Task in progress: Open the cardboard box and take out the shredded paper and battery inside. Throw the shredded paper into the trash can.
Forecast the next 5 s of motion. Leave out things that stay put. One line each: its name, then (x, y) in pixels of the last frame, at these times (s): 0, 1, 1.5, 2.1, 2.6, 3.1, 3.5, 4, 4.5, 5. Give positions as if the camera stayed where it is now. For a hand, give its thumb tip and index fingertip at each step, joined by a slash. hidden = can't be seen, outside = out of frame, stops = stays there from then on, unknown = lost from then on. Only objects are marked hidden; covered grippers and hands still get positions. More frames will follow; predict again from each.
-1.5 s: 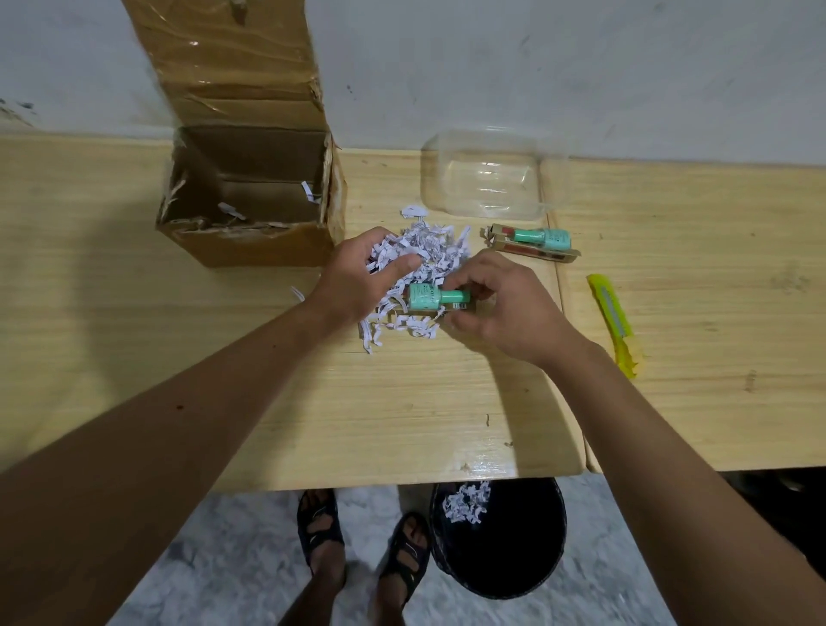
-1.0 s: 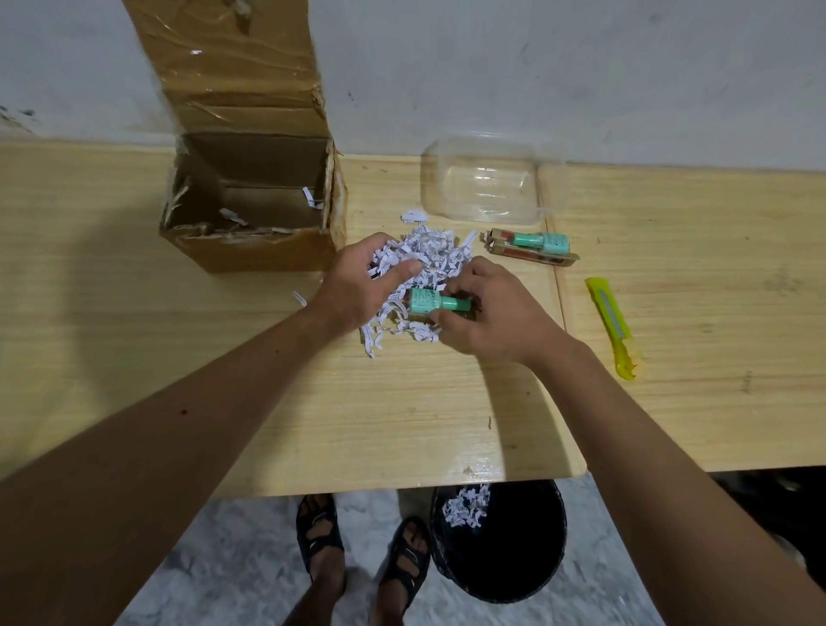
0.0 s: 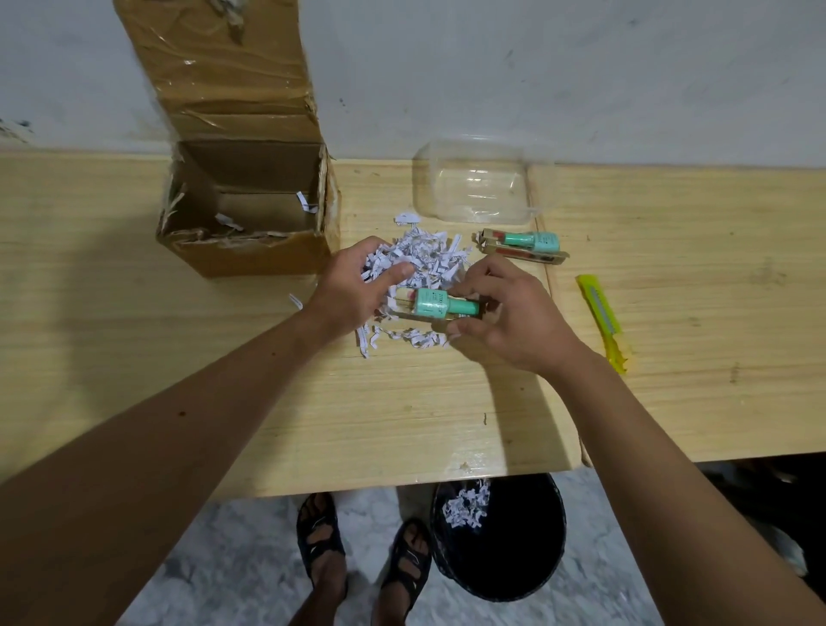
shredded white paper bunch: (416, 265) (411, 266) (410, 263) (390, 281) (390, 291) (378, 288) (382, 292) (397, 302) (446, 338) (557, 442)
green battery pack: (440, 305) (519, 272) stops
left hand: (414, 262)/(391, 253) (414, 268)/(387, 271) (415, 279)/(397, 247) (373, 301)/(360, 248) (387, 355)/(364, 265) (380, 357)/(334, 269) (377, 357)/(349, 261) (380, 357)/(373, 290) (424, 376)/(433, 347) (562, 494)/(582, 475)
right hand: (455, 326)/(452, 289) (531, 293)/(542, 257) (463, 289)/(479, 234) (388, 326)/(388, 231) (405, 321)/(399, 257) (400, 345)/(392, 245) (399, 352)/(390, 261) (408, 342)/(399, 285) (468, 397)/(472, 373) (602, 526)/(617, 500)

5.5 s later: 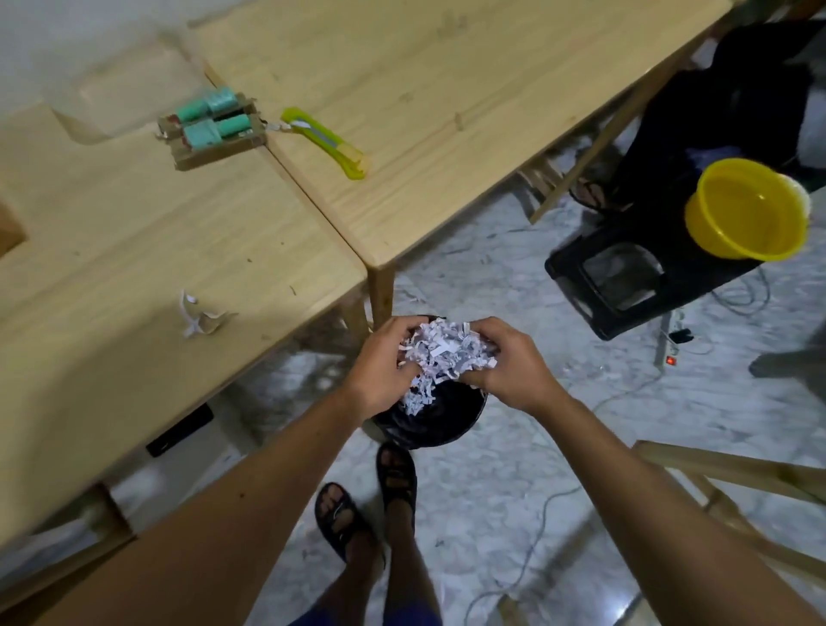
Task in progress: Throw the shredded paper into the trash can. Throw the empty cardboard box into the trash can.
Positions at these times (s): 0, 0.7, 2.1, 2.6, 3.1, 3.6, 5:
shredded white paper bunch: (447, 351) (417, 387) stops
brown cardboard box: (8, 230) (8, 230) (8, 230) (8, 230) (8, 230) (8, 230) (18, 213)
small white paper scraps: (197, 316) (197, 316) hidden (401, 359) hidden hidden hidden
left hand: (416, 363)/(425, 319) (404, 345)/(405, 306) (107, 320)/(71, 282) (101, 318)/(62, 278) (100, 320)/(68, 283) outside outside
right hand: (457, 379)/(463, 334) (443, 349)/(445, 321) (268, 341)/(254, 332) (414, 366)/(404, 355) (376, 338)/(370, 336) (79, 268)/(62, 240) outside

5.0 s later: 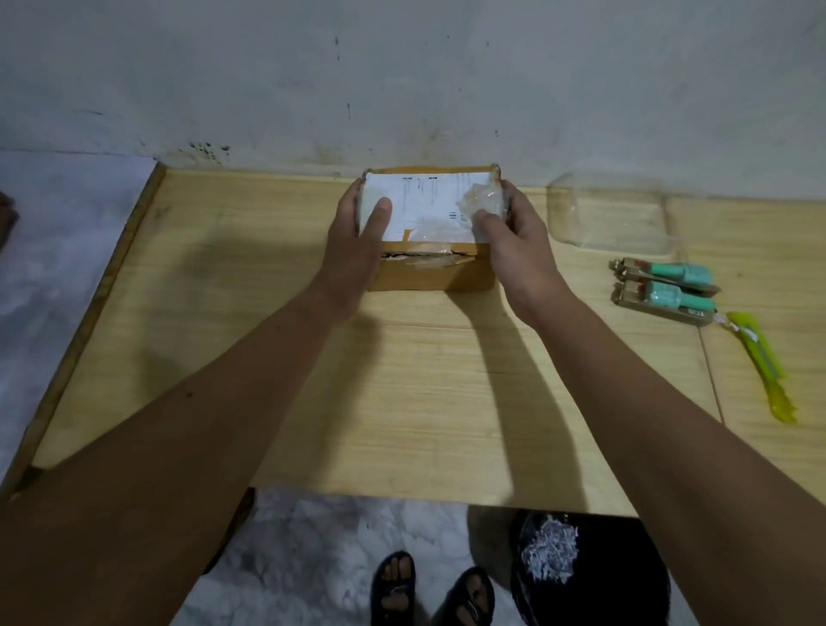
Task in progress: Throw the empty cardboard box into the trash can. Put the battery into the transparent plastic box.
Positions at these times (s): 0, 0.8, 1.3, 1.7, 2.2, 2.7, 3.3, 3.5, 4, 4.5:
green battery pack: (667, 299) (667, 299) (667, 299) (667, 299) (667, 299) (667, 299) (660, 294) (652, 292) (684, 265) (632, 185)
green battery pack: (670, 274) (670, 274) (670, 274) (670, 274) (670, 274) (670, 274) (663, 271) (656, 271) (683, 238) (628, 160)
brown cardboard box: (431, 226) (793, 493) (674, 570) (577, 559) stops
left hand: (387, 208)/(379, 186) outside outside/(748, 581) outside/(743, 541) (665, 381)/(644, 327) (498, 308)/(483, 267) (510, 298)/(495, 255) stops
right hand: (479, 219)/(476, 192) outside outside outside outside (653, 325)/(689, 273) (654, 313)/(673, 266) (642, 314)/(664, 262) (672, 284)/(689, 229) (626, 203)/(628, 153)

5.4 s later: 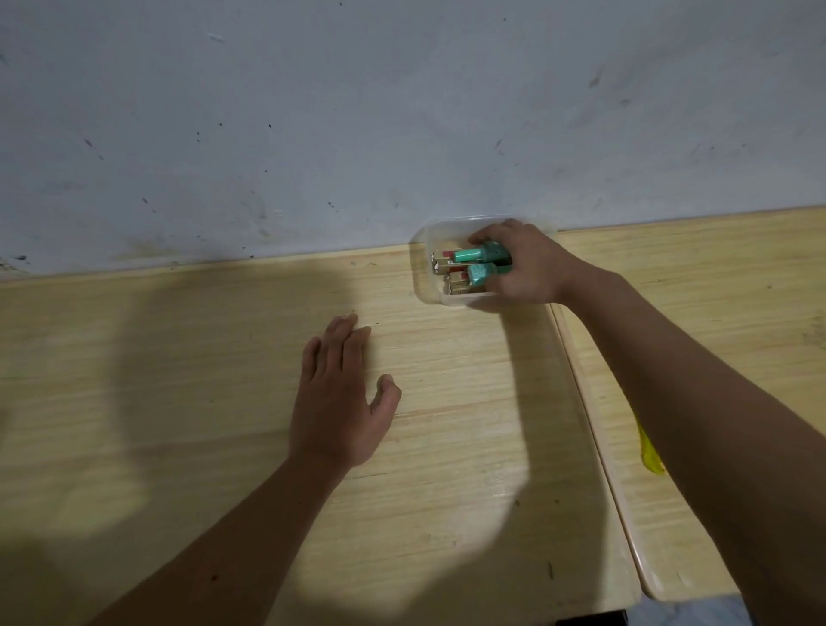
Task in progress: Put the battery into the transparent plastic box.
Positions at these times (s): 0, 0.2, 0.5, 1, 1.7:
left hand: (383, 378)/(361, 337) (382, 378)/(362, 336) (381, 379)/(362, 336) (383, 382)/(364, 337) (387, 411)/(373, 350)
right hand: (483, 285)/(473, 239) (485, 283)/(475, 236) (490, 281)/(481, 243) (517, 311)/(518, 269) (469, 410)/(490, 357)

